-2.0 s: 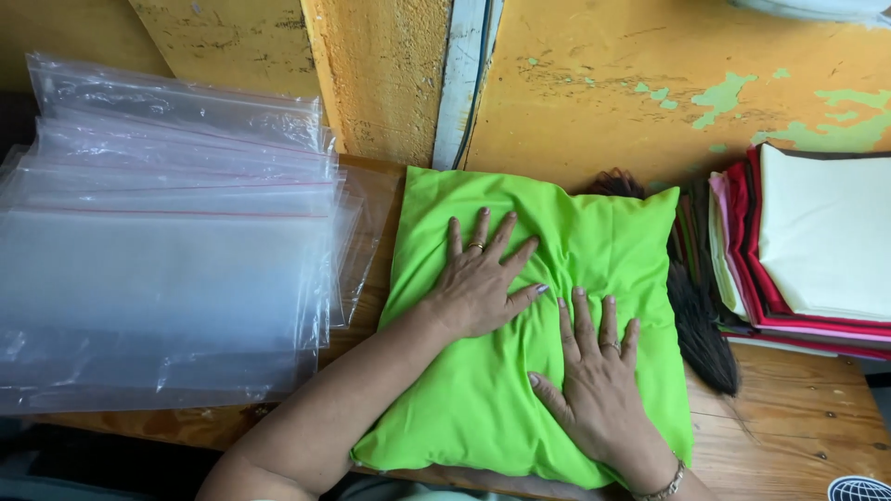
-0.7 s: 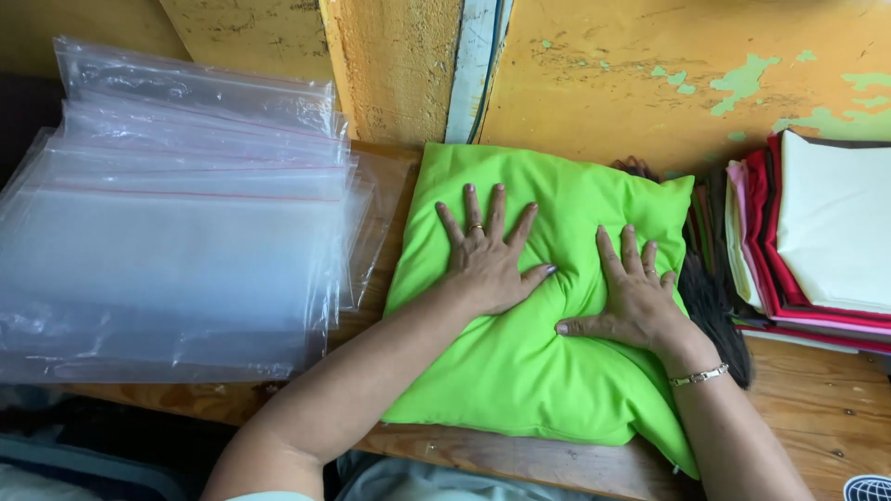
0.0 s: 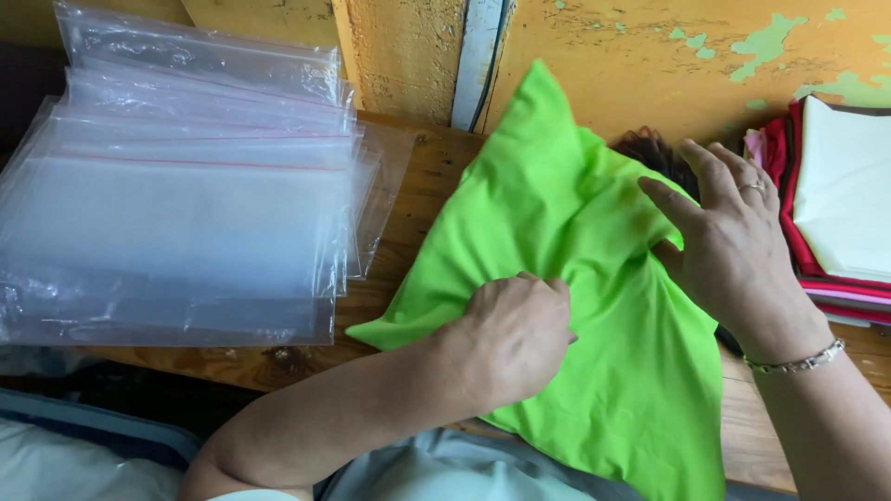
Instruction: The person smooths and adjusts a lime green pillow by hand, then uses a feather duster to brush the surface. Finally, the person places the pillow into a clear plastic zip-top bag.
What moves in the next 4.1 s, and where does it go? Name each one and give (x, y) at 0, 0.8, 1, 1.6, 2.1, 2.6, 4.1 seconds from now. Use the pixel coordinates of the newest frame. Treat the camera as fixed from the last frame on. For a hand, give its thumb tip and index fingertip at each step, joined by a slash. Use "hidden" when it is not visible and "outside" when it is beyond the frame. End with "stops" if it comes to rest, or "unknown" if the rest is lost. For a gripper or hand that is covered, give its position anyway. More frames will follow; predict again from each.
lime green pillow: (571, 285) (565, 302) (562, 303) (549, 298) (551, 299) (558, 297) (560, 300)
left hand: (575, 330)/(554, 295) (539, 280)/(532, 257) (520, 241)/(528, 211) (552, 255)/(548, 221) (559, 244)/(557, 190) (536, 206)/(537, 163) (554, 228)/(534, 181)
right hand: (661, 249)/(640, 189) (622, 318)/(609, 279) (638, 286)/(651, 224) (585, 224)/(599, 188) (613, 212)/(627, 192) (524, 243)/(524, 208) (631, 273)/(690, 213)

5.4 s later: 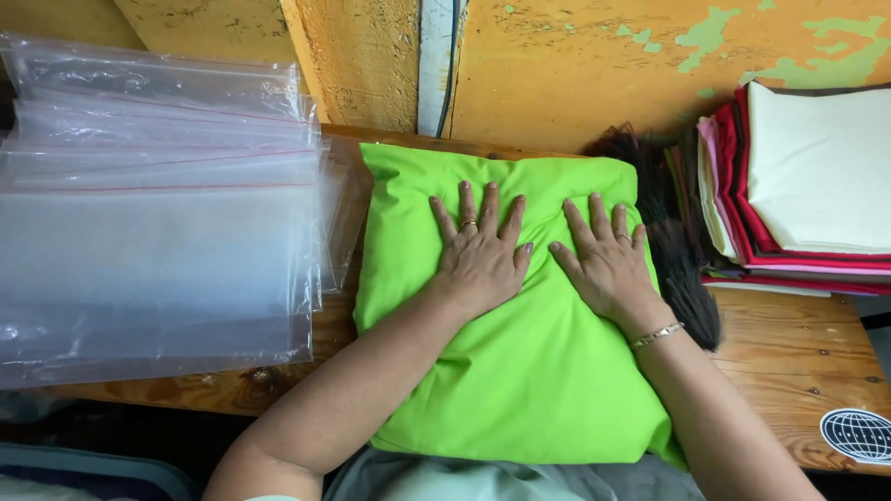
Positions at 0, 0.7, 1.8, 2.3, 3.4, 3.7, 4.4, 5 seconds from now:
lime green pillow: (512, 306) (517, 312) (522, 307) (534, 293) (550, 236) (525, 288) (525, 277) (533, 279)
left hand: (527, 245)/(517, 201) (532, 275)/(530, 225) (507, 203)/(483, 172) (556, 324)/(546, 241) (524, 297)/(512, 282) (480, 301)/(470, 260) (520, 268)/(506, 248) (524, 234)/(509, 178)
right hand: (550, 250)/(565, 209) (540, 238)/(552, 207) (562, 210)/(582, 179) (547, 367)/(566, 305) (589, 327)/(582, 302) (670, 359)/(657, 316) (577, 301)/(578, 265) (548, 247)/(563, 164)

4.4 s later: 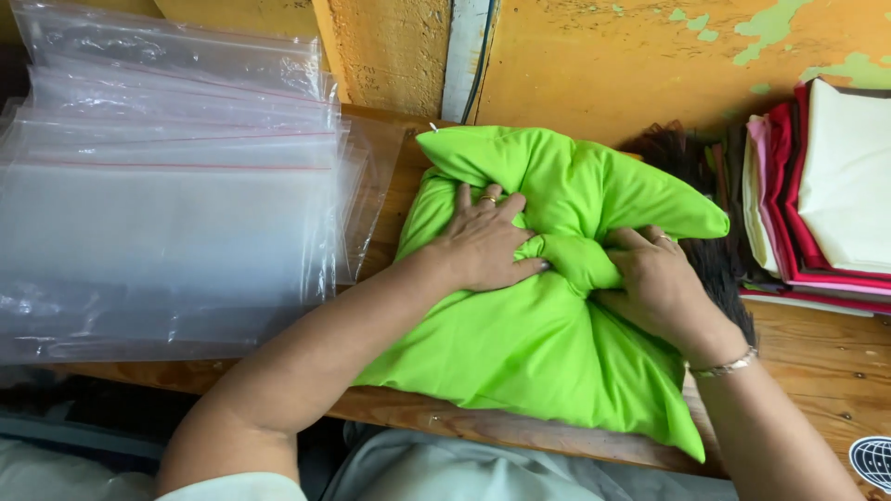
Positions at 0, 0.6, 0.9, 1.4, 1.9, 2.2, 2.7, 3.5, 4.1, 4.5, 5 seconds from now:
lime green pillow: (548, 278) (557, 280) (551, 298) (568, 297) (584, 197) (549, 261) (529, 307) stops
dark feather duster: (713, 257) (713, 257) (713, 257) (713, 257) (713, 257) (713, 257) (713, 257) (516, 281) (554, 266) (631, 238) (599, 247)
left hand: (547, 271)/(531, 247) (552, 234)/(539, 173) (535, 227)/(523, 164) (565, 369)/(575, 233) (505, 323)/(531, 271) (593, 383)/(587, 382) (524, 283)/(509, 234) (546, 242)/(518, 186) (536, 273)/(523, 209) (544, 267)/(520, 206) (543, 268)/(520, 206)
right hand: (601, 306)/(605, 268) (574, 247)/(596, 159) (578, 236)/(597, 188) (640, 241)/(671, 203) (638, 288)/(661, 298) (592, 401)/(625, 384) (633, 293)/(619, 261) (640, 365)/(610, 292) (657, 357)/(632, 298) (699, 360)/(692, 302) (692, 358)/(683, 297)

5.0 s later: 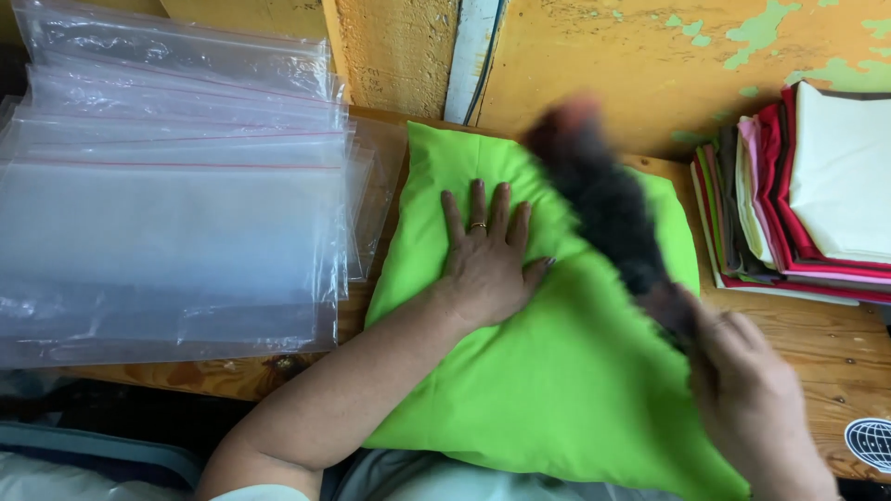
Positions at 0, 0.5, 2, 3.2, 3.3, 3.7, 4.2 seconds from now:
lime green pillow: (540, 306) (545, 311) (556, 336) (563, 297) (568, 295) (575, 296) (576, 298)
dark feather duster: (624, 234) (683, 217) (602, 210) (662, 257) (698, 260) (561, 299) (497, 338)
left hand: (551, 264)/(527, 205) (552, 261)/(528, 205) (587, 354)/(584, 283) (561, 327)/(545, 255) (562, 324)/(545, 254) (548, 315)/(546, 257) (543, 318)/(540, 255)
right hand: (697, 348)/(688, 289) (682, 296)/(690, 274) (662, 271)/(649, 245) (701, 360)/(685, 311) (742, 354)/(730, 311) (653, 407)/(628, 344) (630, 418)/(602, 362)

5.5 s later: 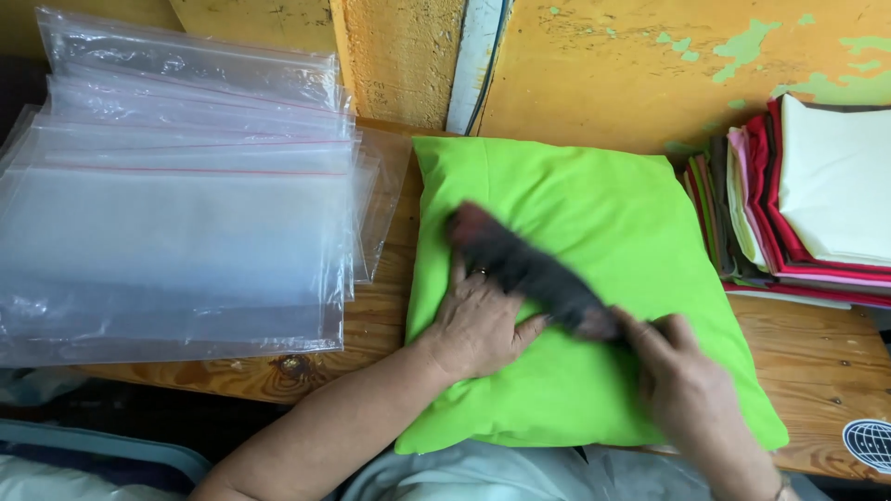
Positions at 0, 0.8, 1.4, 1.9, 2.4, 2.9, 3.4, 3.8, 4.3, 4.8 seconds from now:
lime green pillow: (574, 295) (580, 283) (532, 313) (536, 302) (536, 304) (530, 307) (524, 300) (561, 302) (555, 290) (562, 285)
dark feather duster: (543, 281) (610, 143) (648, 248) (566, 222) (498, 305) (631, 242) (686, 261) (667, 271) (696, 254) (667, 232)
left hand: (543, 322)/(535, 260) (610, 373)/(598, 364) (565, 290)/(537, 228) (554, 298)/(527, 250) (553, 297)/(533, 234) (562, 292)/(535, 232) (560, 351)/(507, 263) (530, 327)/(528, 243) (540, 344)/(520, 262) (535, 338)/(517, 261)
right hand: (646, 365)/(625, 312) (722, 209)/(709, 178) (697, 326)/(680, 289) (644, 305)/(616, 262) (621, 393)/(583, 322) (683, 364)/(681, 311) (689, 348)/(702, 320) (725, 400)/(727, 352) (752, 330)/(751, 294) (727, 310)/(717, 275)

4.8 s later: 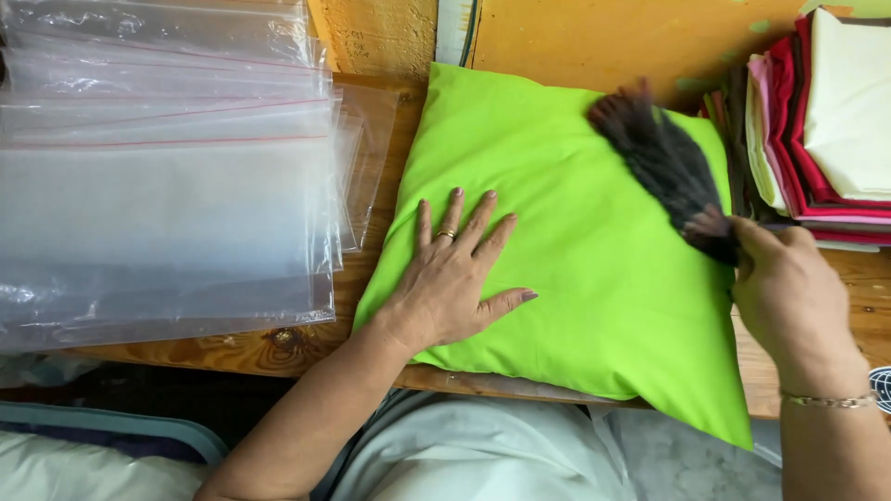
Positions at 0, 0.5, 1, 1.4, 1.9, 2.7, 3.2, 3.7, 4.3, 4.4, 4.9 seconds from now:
lime green pillow: (560, 239) (561, 238) (565, 237) (565, 245) (565, 245) (561, 253) (568, 256) (565, 260) (548, 245) (534, 243) (497, 228)
dark feather duster: (677, 178) (557, 191) (534, 259) (621, 169) (610, 128) (644, 160) (516, 186) (732, 179) (700, 206) (674, 201) (620, 217)
left hand: (531, 296)/(512, 216) (535, 300)/(512, 226) (531, 297)/(516, 219) (564, 301)/(529, 228) (560, 308)/(538, 232) (492, 264)/(481, 243) (586, 319)/(571, 257) (549, 294)/(525, 222) (514, 270)/(486, 203) (525, 276)/(503, 206) (552, 278)/(530, 199)
right hand: (740, 259)/(730, 222) (663, 257)/(628, 215) (673, 319)/(630, 273) (725, 261)/(698, 221) (683, 216)/(653, 173) (699, 267)/(707, 225) (608, 268)/(596, 216) (766, 285)/(769, 236) (721, 292)/(715, 262) (681, 306)/(695, 251) (691, 335)/(670, 279)

